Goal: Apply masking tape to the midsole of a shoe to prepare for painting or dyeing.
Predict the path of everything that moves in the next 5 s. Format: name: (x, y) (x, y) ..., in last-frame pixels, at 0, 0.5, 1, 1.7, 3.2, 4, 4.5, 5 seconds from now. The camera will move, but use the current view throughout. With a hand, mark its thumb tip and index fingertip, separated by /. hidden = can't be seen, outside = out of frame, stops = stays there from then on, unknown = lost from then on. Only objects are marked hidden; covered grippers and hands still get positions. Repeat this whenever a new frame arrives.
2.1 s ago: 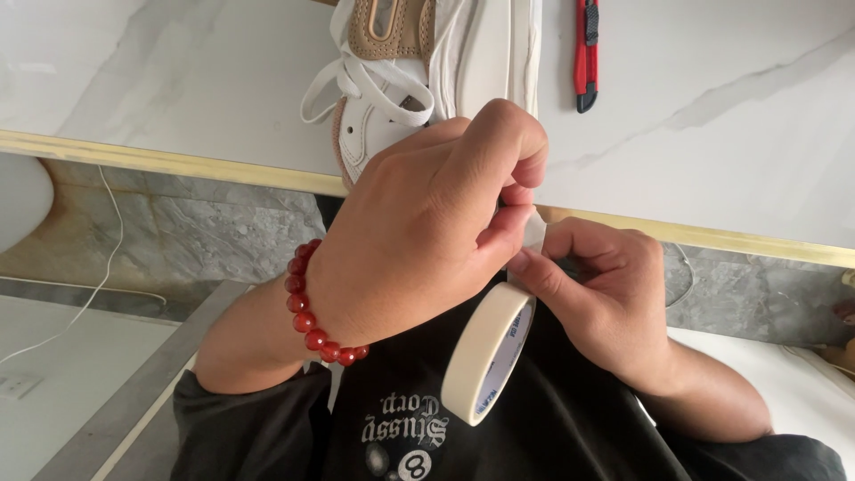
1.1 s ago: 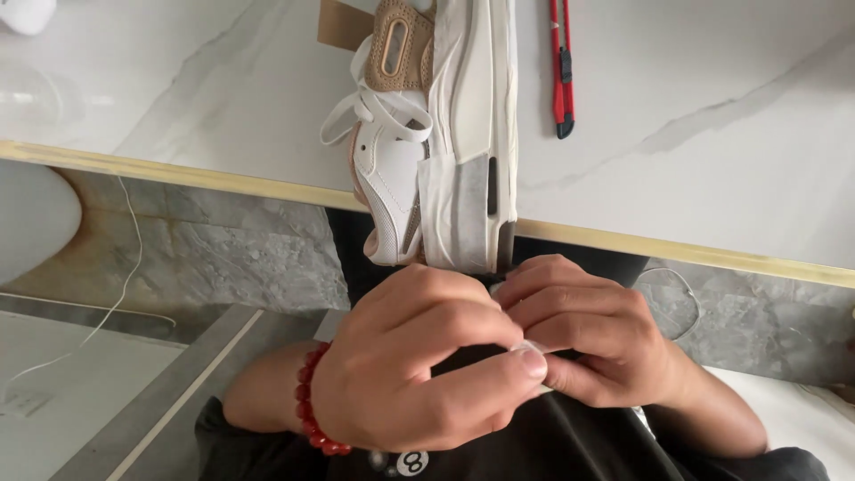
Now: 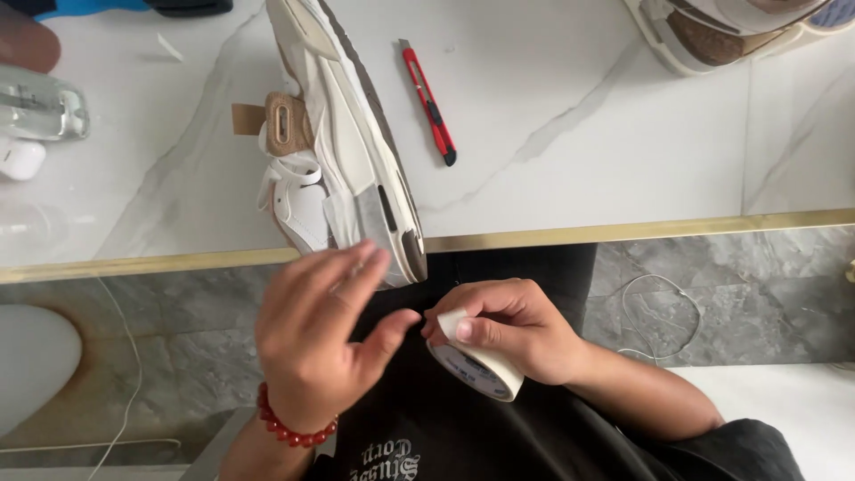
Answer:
roll of cream masking tape: (476, 363) (450, 355) (436, 340) (422, 335) (446, 344) (442, 342) (447, 340) (449, 338)
left hand: (418, 309)/(382, 256) (409, 279)/(385, 232) (399, 231)/(380, 226) (364, 203)/(360, 184) (382, 263)/(375, 234) (383, 258)/(384, 231) (391, 274)/(399, 249) (394, 280)/(395, 257)
right hand: (461, 328)/(443, 337) (443, 304)/(430, 315) (431, 284)/(426, 291) (430, 281)/(427, 292) (423, 284)/(436, 299) (422, 282)/(435, 292) (426, 278)/(430, 291) (427, 277)/(430, 286)

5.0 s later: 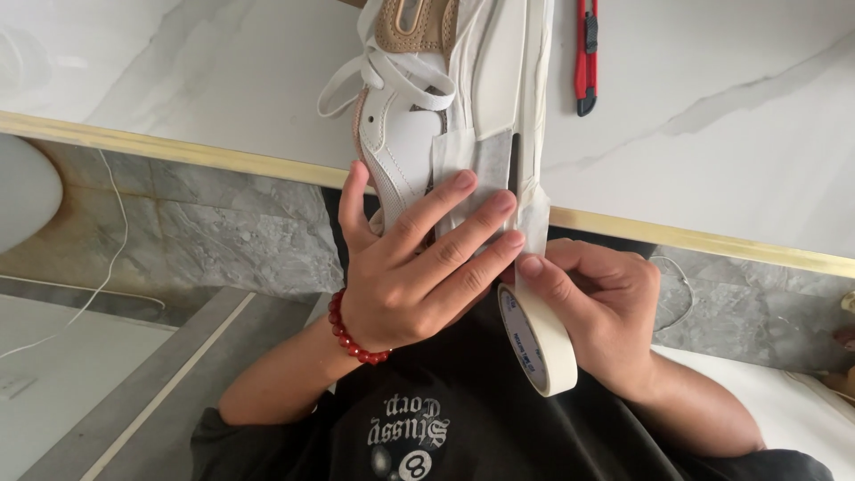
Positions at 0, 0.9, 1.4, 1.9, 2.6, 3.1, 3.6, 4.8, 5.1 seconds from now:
roll of cream masking tape: (537, 338) (537, 336) (534, 335) (531, 336) (530, 326) (528, 325) (525, 326) (521, 319) (519, 321)
left hand: (501, 260)/(516, 236) (559, 178)/(530, 178) (535, 165)/(512, 175) (532, 159)/(508, 177) (526, 166)/(519, 195) (523, 166)/(512, 190) (531, 166)/(518, 191) (547, 153)/(532, 155) (545, 155)/(528, 159)
right hand: (529, 261)/(524, 269) (533, 258)/(520, 263) (534, 258)/(528, 265) (527, 259)/(528, 269) (529, 256)/(524, 263) (526, 250)/(524, 261) (523, 249)/(531, 265) (515, 254)/(527, 265) (511, 255)/(527, 269)

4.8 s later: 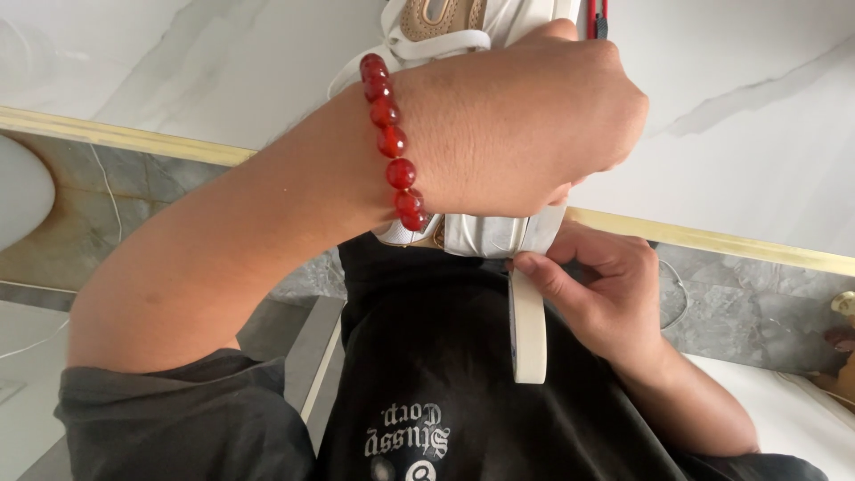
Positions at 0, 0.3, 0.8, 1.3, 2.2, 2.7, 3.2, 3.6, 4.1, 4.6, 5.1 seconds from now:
roll of cream masking tape: (528, 325) (527, 327) (536, 326) (526, 331) (523, 333) (521, 327) (517, 322) (552, 372) (586, 379) (604, 394) (651, 366)
white and tan sneaker with taped midsole: (489, 32) (489, 32) (489, 32) (485, 61) (489, 64) (492, 70) (512, 84) (545, 169) (584, 123) (619, 122) (603, 107)
left hand: (559, 159)/(544, 160) (558, 161)/(541, 164) (567, 183)/(575, 149) (501, 239)/(536, 211) (497, 255)/(518, 238) (499, 255)/(523, 246) (501, 285)/(519, 275) (506, 318)/(405, 269) (541, 325)/(495, 308) (531, 334)/(477, 308) (547, 340)/(490, 315)
right hand: (522, 259)/(534, 271) (520, 260)/(535, 274) (527, 256)/(535, 268) (518, 265)/(543, 275) (523, 270)/(530, 265) (530, 266)/(529, 251) (533, 278)/(544, 260) (564, 317)/(576, 291) (617, 302)/(613, 295) (623, 318)/(622, 312) (626, 252)/(597, 246)

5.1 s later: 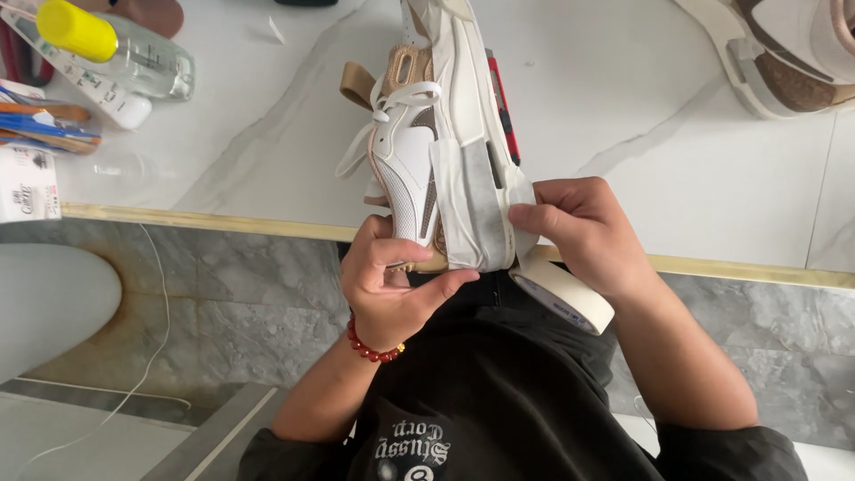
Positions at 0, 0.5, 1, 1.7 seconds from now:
roll of cream masking tape: (561, 297) (550, 292) (520, 306) (525, 309)
left hand: (473, 278)/(421, 249) (472, 273)/(419, 244) (469, 260)/(415, 231) (463, 263)/(410, 231)
right hand: (517, 213)/(503, 217) (526, 226)/(518, 231) (525, 252)/(516, 235) (530, 255)/(510, 226)

